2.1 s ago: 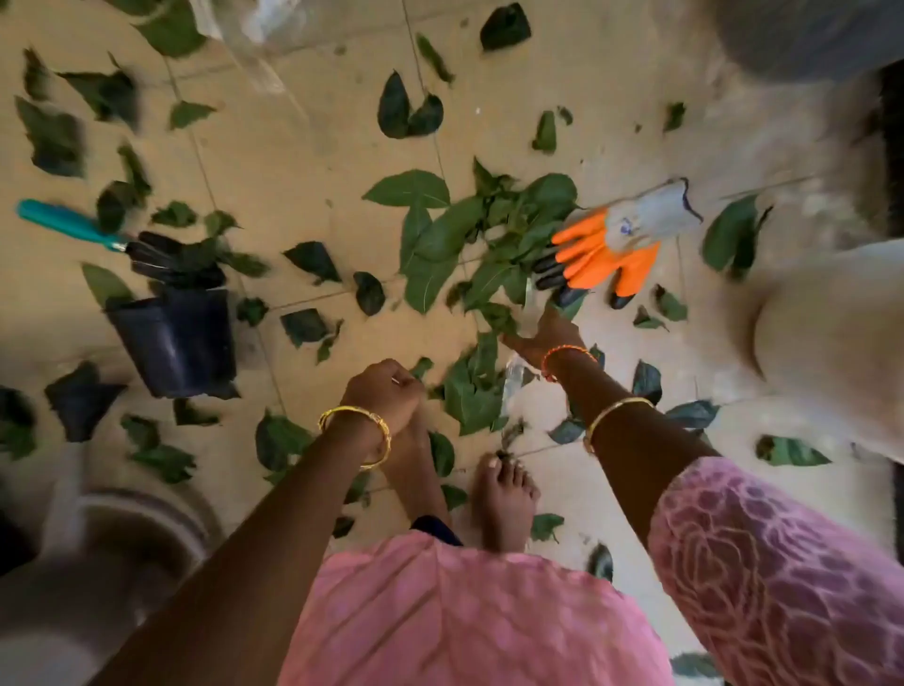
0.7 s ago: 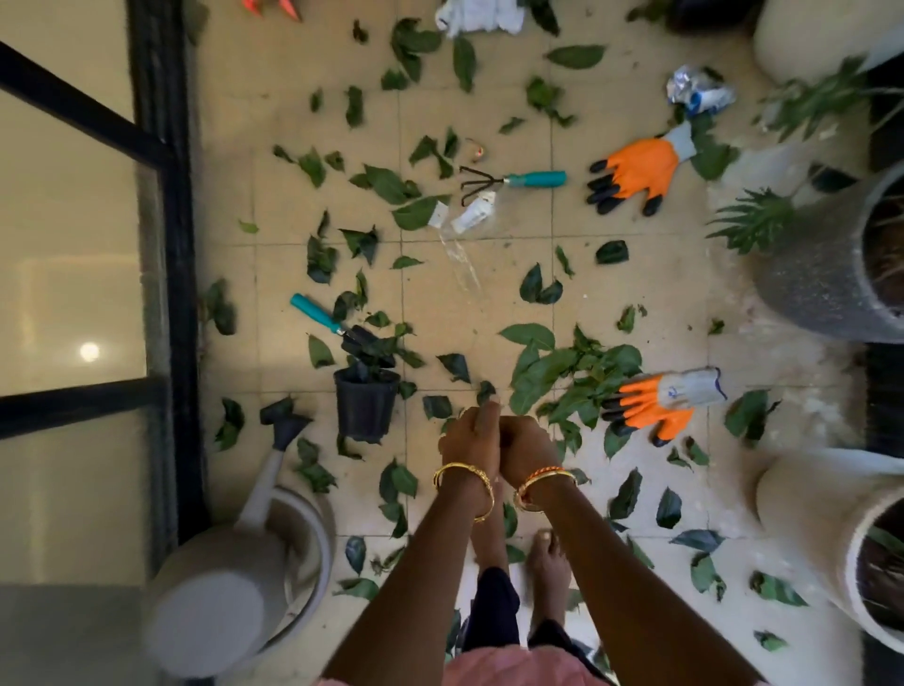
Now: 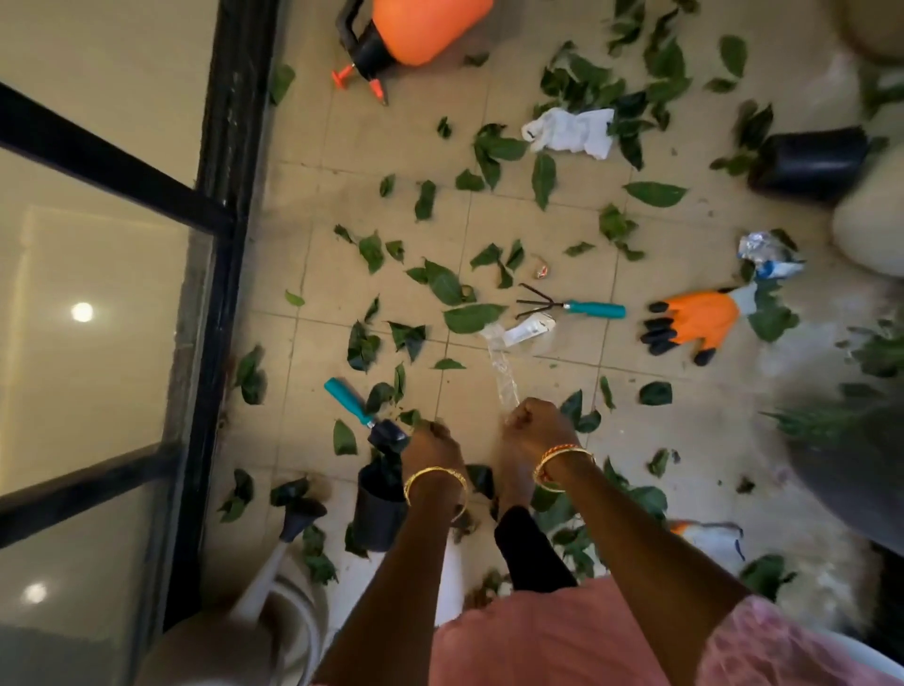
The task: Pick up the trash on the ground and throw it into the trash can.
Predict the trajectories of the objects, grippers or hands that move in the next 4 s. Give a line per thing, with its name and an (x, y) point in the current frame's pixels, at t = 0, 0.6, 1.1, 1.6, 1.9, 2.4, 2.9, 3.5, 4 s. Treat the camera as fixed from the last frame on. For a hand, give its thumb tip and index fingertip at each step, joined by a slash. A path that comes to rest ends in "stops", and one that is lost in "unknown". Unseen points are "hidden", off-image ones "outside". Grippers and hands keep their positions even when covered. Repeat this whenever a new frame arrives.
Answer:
long clear plastic wrapper: (501, 371) (501, 371) (500, 355) (500, 346) (498, 359) (486, 353) (484, 377) hidden hidden
left hand: (437, 414)/(438, 428) (449, 346)/(451, 363) (484, 317)/(505, 358) (468, 364)/(469, 370) (452, 349)/(441, 368) (465, 363)/(471, 367) (484, 343)/(489, 352) (490, 327)/(491, 341) (486, 338)/(486, 346)
right hand: (510, 424)/(512, 419) (527, 383)/(527, 359) (522, 344)/(533, 347) (504, 368)/(500, 360) (492, 369)/(512, 346) (496, 348)/(500, 345) (487, 354)/(482, 355) (541, 326)/(567, 310) (533, 336)/(536, 333)

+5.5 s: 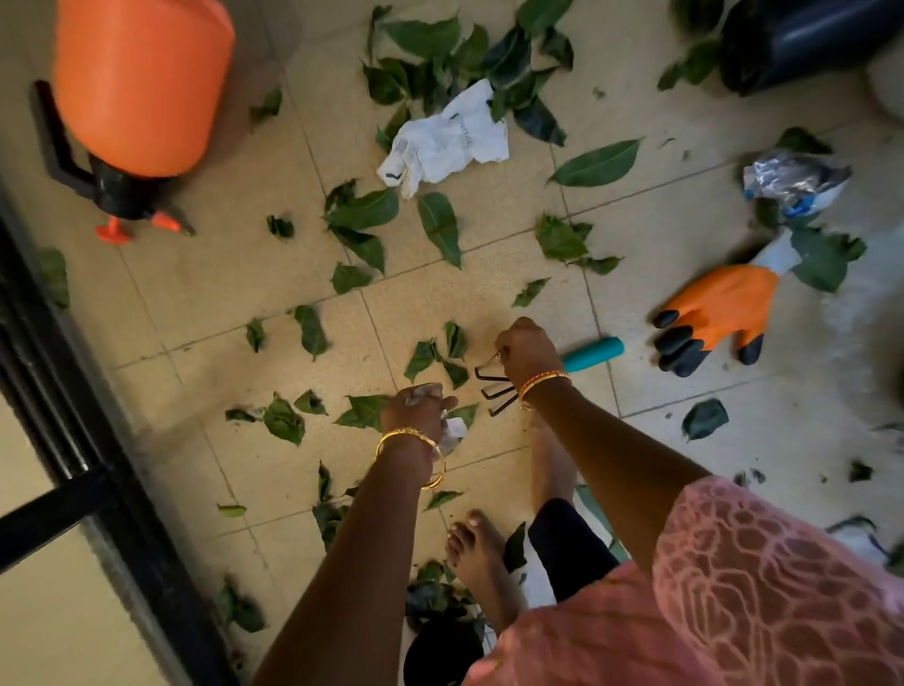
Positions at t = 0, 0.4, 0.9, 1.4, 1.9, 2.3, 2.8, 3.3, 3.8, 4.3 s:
white paper label: (452, 433) (551, 381) (727, 332) (634, 321) (707, 308) (706, 357) (458, 256) (209, 156) (212, 153) (245, 154)
silver and blue foil wrapper: (794, 182) (794, 182) (794, 182) (795, 173) (720, 237) (659, 314) (499, 280) (296, 179) (300, 193) (322, 196)
crumpled white paper: (445, 140) (445, 140) (445, 140) (445, 140) (445, 140) (445, 140) (445, 140) (445, 140) (445, 140) (464, 130)
left hand: (440, 398)/(437, 395) (543, 303)/(536, 329) (689, 285)/(680, 305) (633, 244)/(602, 274) (688, 237)/(681, 244) (684, 239)/(632, 306) (482, 220)/(477, 232) (267, 106)/(283, 133) (286, 110)/(292, 151) (322, 135)/(320, 162)
right hand: (505, 342)/(499, 336) (543, 334)/(544, 332) (735, 281)/(743, 272) (776, 195)/(792, 181) (736, 272)/(753, 293) (684, 278)/(701, 270) (508, 259)/(492, 247) (385, 181)/(387, 193) (393, 157)/(394, 139) (408, 175)/(428, 132)

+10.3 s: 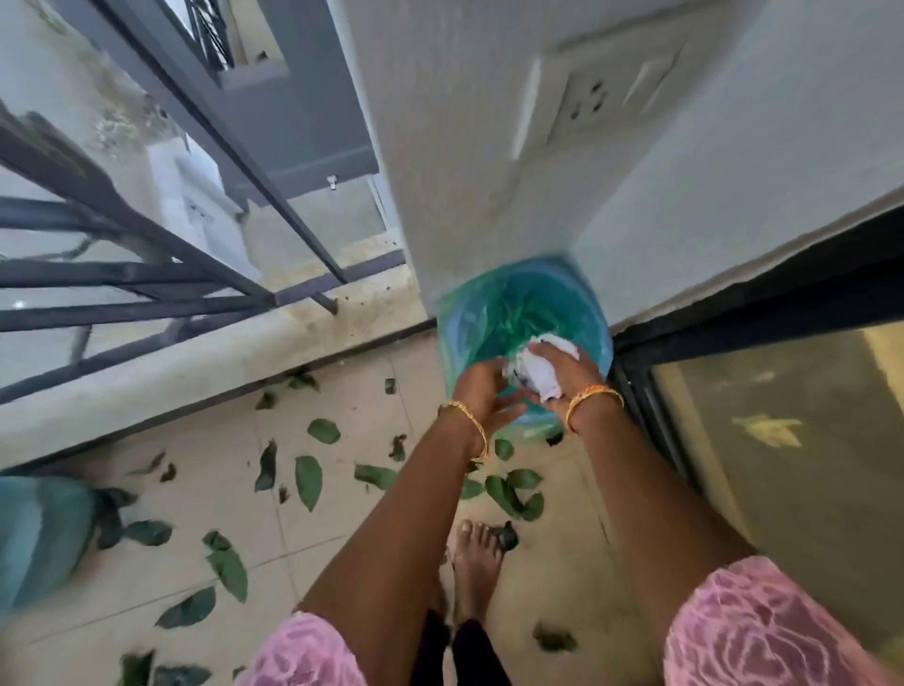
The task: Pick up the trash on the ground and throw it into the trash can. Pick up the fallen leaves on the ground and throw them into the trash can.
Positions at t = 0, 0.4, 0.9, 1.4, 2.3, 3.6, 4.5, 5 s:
crumpled white paper: (544, 365) (519, 346) (513, 348) (521, 362) stops
bunch of green leaves: hidden hidden hidden hidden hidden hidden (382, 507) (400, 494)
left hand: (506, 363)/(519, 370) (474, 346)/(486, 361) (452, 388)/(457, 392) (419, 463)/(421, 472) (327, 538)/(332, 543) (361, 490)/(377, 509) (372, 491)/(386, 517) (393, 479)/(403, 507)
right hand: (522, 337)/(532, 337) (531, 328)/(536, 333) (498, 367)/(497, 353) (489, 389)/(487, 400) (378, 484)/(386, 454) (368, 523)/(364, 501) (473, 432)/(459, 419) (460, 438)/(466, 433)

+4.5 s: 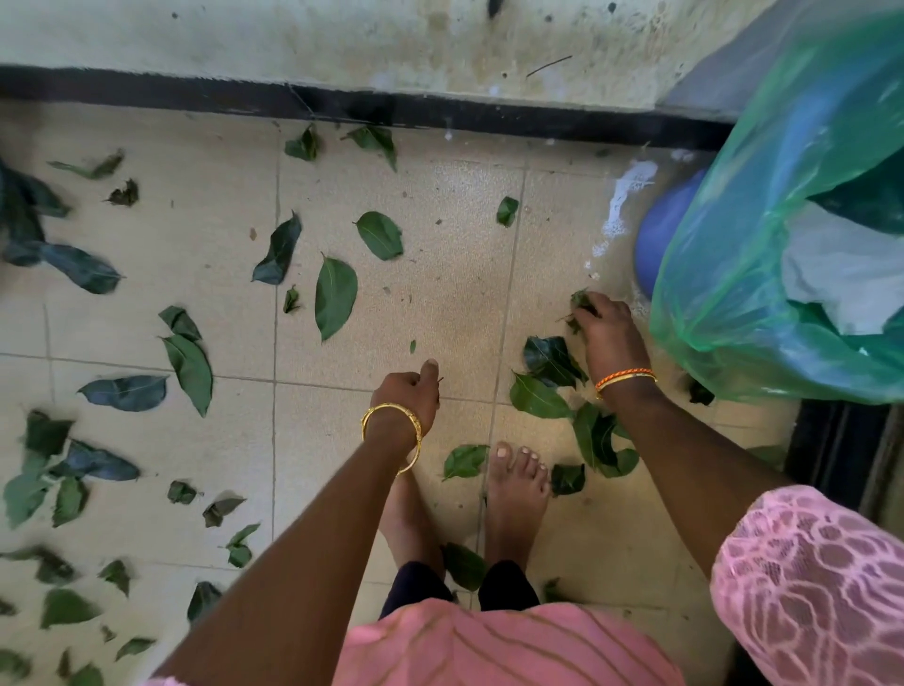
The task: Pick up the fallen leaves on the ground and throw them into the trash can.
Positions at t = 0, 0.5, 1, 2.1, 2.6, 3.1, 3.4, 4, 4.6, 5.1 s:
bunch of green leaves: (436, 385) (474, 381) (489, 427) (429, 374) (468, 412) (423, 433) (402, 436) (419, 457) (361, 344) (347, 360)
small curled green leaf: (507, 211) (507, 211) (507, 211) (507, 211) (507, 211) (507, 211) (507, 211) (507, 211) (507, 211) (488, 219)
left hand: (429, 355)/(438, 402) (468, 354)/(473, 402) (471, 375)/(476, 402) (451, 362)/(447, 393) (456, 361)/(475, 393) (422, 401)/(421, 420) (415, 389)/(407, 402) (413, 405)/(429, 413) (345, 297)/(350, 333) (336, 300)/(344, 319)
right hand: (594, 335)/(578, 308) (570, 335)/(579, 331) (485, 433)/(479, 419) (548, 350)/(547, 335) (459, 397)/(459, 385) (409, 449)/(417, 422) (521, 407)/(542, 365) (487, 427)/(485, 420) (360, 325)/(382, 317) (483, 250)/(480, 235)

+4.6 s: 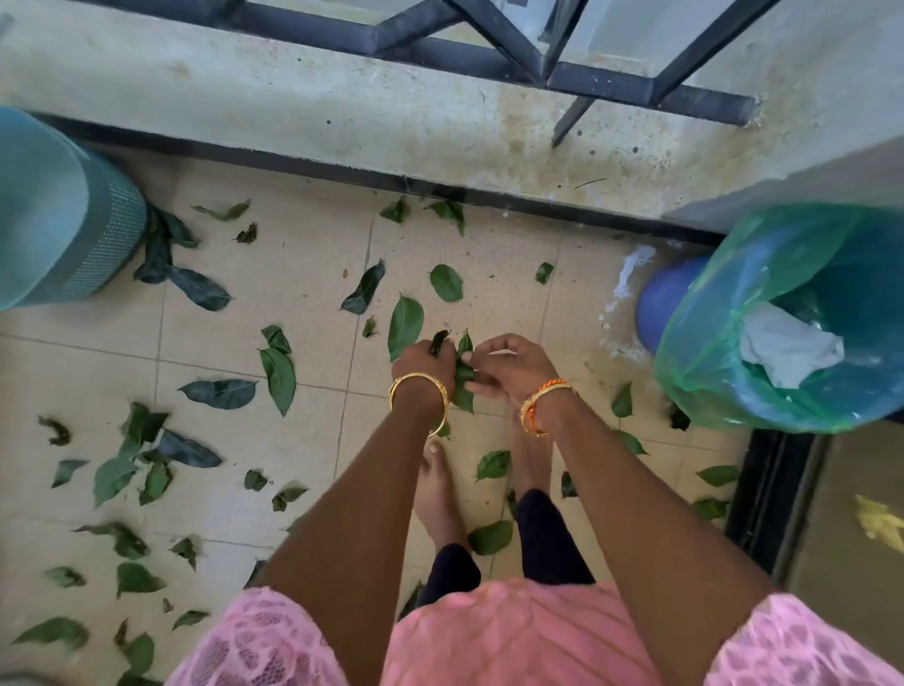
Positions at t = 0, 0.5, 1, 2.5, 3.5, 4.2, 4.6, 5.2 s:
bunch of green leaves: (458, 371) (424, 379) (428, 373) (391, 377) (406, 383) (384, 419) (389, 413) (389, 424)
small curled green leaf: (544, 272) (531, 278) (451, 330) hidden hidden hidden hidden hidden
broad pointed green leaf: (405, 324) (405, 324) (405, 324) (405, 324) (405, 324) (400, 329) (391, 349) hidden
left hand: (447, 336)/(442, 361) (420, 333)/(421, 347) (404, 336)/(421, 345) (365, 341)/(375, 349) (389, 353)/(401, 368) (368, 395)/(375, 412) (346, 373)/(368, 396) (362, 405)/(365, 424)
right hand: (463, 358)/(477, 353) (529, 303)/(526, 290) (447, 319)/(444, 311) (398, 222)/(386, 214) (403, 372)/(380, 358) (395, 333)/(408, 298) (388, 353)/(387, 348) (354, 344)/(362, 326)

